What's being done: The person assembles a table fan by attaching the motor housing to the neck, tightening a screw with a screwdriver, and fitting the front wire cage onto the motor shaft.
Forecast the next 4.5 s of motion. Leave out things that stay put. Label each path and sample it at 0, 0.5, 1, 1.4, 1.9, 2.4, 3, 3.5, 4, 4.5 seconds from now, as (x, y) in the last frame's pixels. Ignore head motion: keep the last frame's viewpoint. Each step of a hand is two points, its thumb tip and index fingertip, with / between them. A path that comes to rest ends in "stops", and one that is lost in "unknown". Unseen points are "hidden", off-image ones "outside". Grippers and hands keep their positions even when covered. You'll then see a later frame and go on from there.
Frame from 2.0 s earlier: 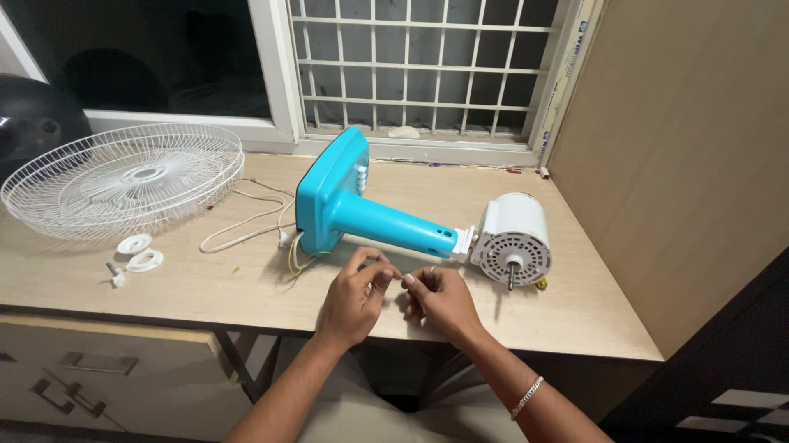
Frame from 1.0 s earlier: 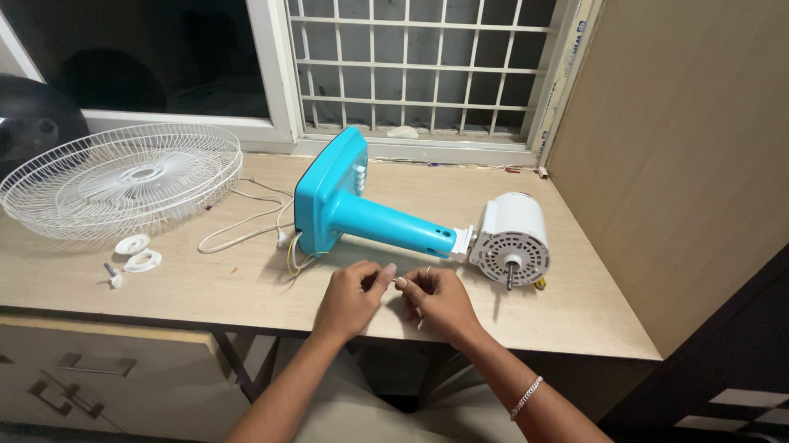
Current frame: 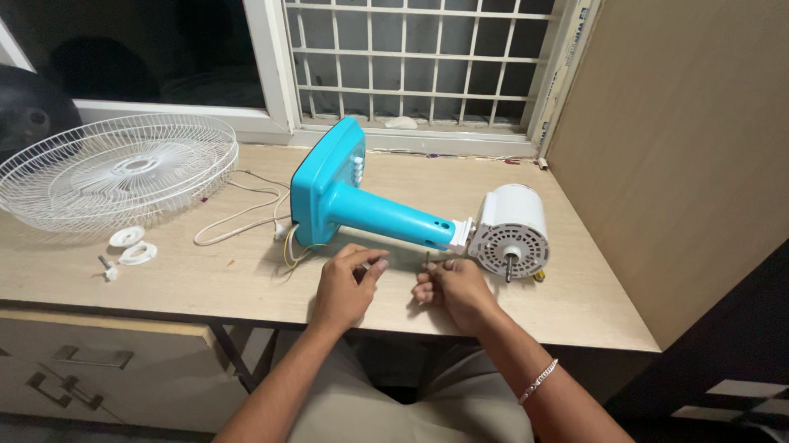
left hand: (385, 264)/(386, 255) (388, 268)/(389, 261) (418, 266)/(423, 256) (437, 244)/(440, 240) (429, 247)/(435, 242) (431, 236)/(442, 230) (437, 223)/(447, 218) (432, 221)/(447, 218) stops
right hand: (433, 264)/(423, 275) (439, 258)/(431, 260) (440, 261)/(429, 257) (442, 256)/(431, 246) (444, 257)/(436, 244) (454, 253)/(449, 248) (457, 245)/(451, 244) stops

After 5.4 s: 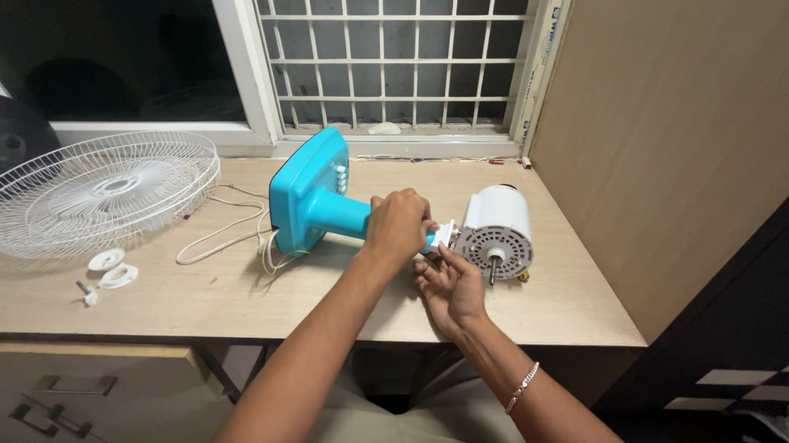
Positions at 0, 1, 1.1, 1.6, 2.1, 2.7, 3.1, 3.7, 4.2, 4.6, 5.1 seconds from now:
white wing-head screw: (88, 294) (88, 294) (88, 294) (88, 294) (88, 294) (88, 294) (88, 294) (88, 294) (88, 294) (159, 286) (250, 276)
left hand: (434, 223)/(426, 223) (422, 222)/(433, 215) (432, 218)/(423, 215) (432, 228)/(420, 224) (435, 227)/(427, 223) (434, 227)/(429, 221) (413, 234)/(427, 231) (394, 246)/(418, 229) (263, 233)/(265, 224) (156, 274)/(143, 260) (117, 299)/(103, 298)
right hand: (442, 245)/(430, 242) (443, 244)/(432, 242) (443, 245)/(432, 241) (442, 244)/(431, 240) (442, 244)/(430, 241) (441, 246)/(431, 244) (442, 245)/(430, 243) (442, 245)/(428, 243) (418, 264)/(412, 261) (375, 298)/(373, 305) (374, 300)/(373, 304)

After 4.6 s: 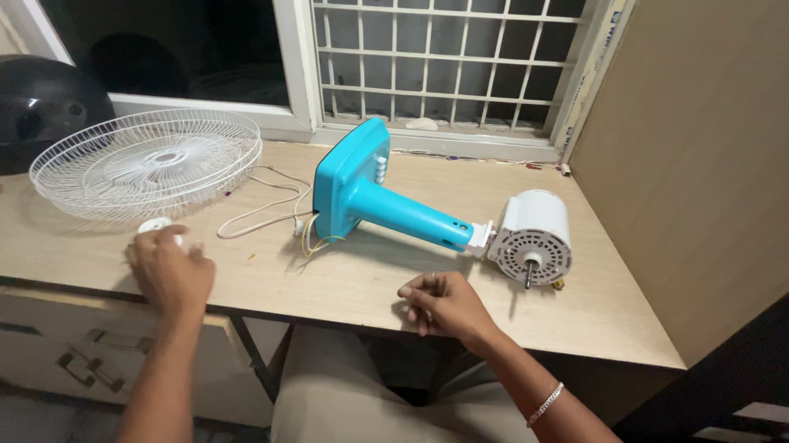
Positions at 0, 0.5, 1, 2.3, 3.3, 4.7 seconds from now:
white wing-head screw: (205, 259) (292, 258) (382, 256) (460, 212) stops
left hand: (196, 248)/(185, 234) (158, 269)/(145, 267) (388, 258)/(383, 249) (421, 219)/(433, 235) (423, 219)/(424, 227) (427, 220)/(429, 225)
right hand: (406, 291)/(402, 298) (405, 293)/(402, 297) (411, 275)/(415, 256) (472, 217)/(464, 205) (462, 223)/(456, 215) (473, 204)/(476, 186)

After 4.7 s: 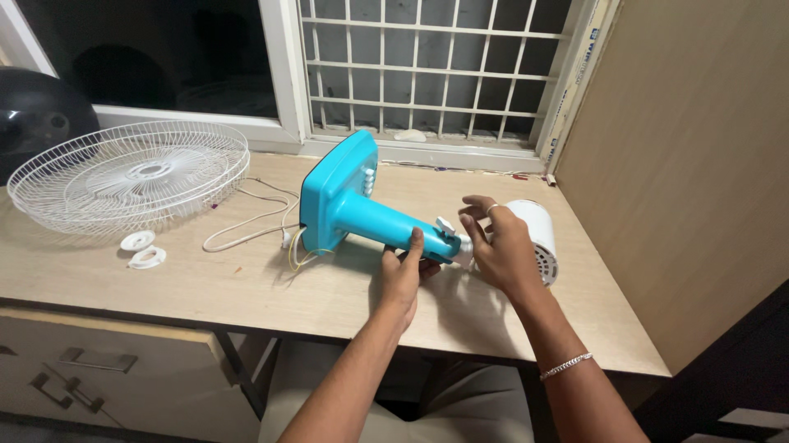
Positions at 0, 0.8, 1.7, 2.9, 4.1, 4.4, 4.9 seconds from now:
right hand: (460, 214)/(463, 196) (457, 222)/(448, 197) (438, 222)/(451, 204) (439, 224)/(450, 206) (445, 227)/(446, 208) (439, 221)/(447, 214) (433, 221)/(446, 201)

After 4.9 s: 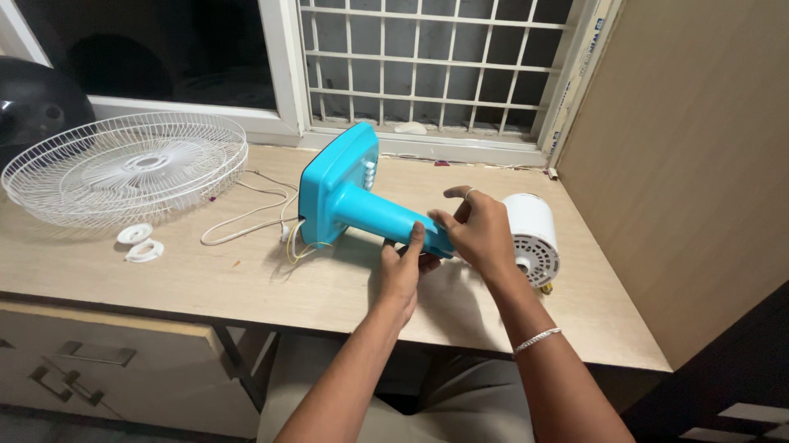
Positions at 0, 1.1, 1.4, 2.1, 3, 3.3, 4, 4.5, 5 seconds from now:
left hand: (417, 226)/(419, 231) (416, 226)/(417, 232) (417, 225)/(419, 230) (416, 225)/(417, 229) (417, 225)/(419, 230) (416, 226)/(418, 230) (419, 228)/(419, 230) (418, 230)/(419, 232) (423, 237)/(435, 240)
right hand: (435, 216)/(448, 196) (444, 225)/(445, 204) (432, 225)/(443, 212) (439, 221)/(445, 205) (439, 233)/(436, 210) (447, 227)/(436, 216) (454, 233)/(436, 224) (451, 229)/(446, 213) (465, 251)/(451, 230)

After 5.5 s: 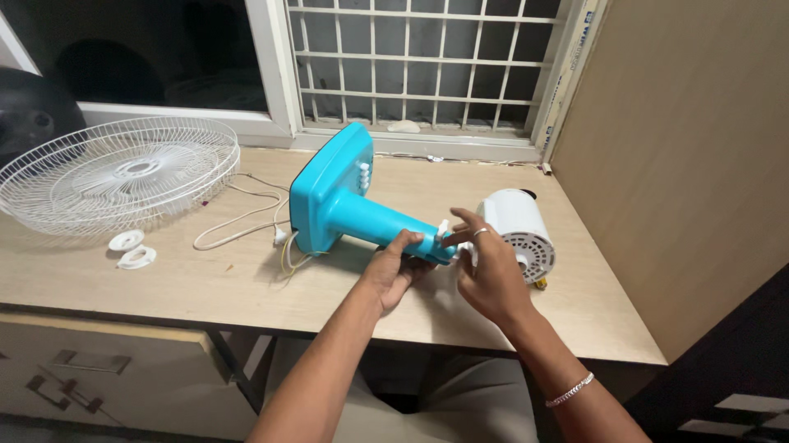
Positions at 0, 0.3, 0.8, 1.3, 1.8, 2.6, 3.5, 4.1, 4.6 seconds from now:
left hand: (416, 235)/(422, 237) (416, 232)/(422, 235) (415, 233)/(421, 238) (416, 228)/(419, 231) (419, 226)/(420, 227) (421, 229)/(417, 225) (416, 229)/(412, 225) (398, 198)/(403, 228) (414, 215)/(400, 225)
right hand: (464, 254)/(451, 209) (489, 236)/(494, 210) (520, 222)/(544, 218) (536, 256)/(572, 207) (512, 284)/(518, 212) (501, 285)/(515, 209) (491, 269)/(505, 219) (485, 279)/(494, 227) (486, 282)/(497, 226)

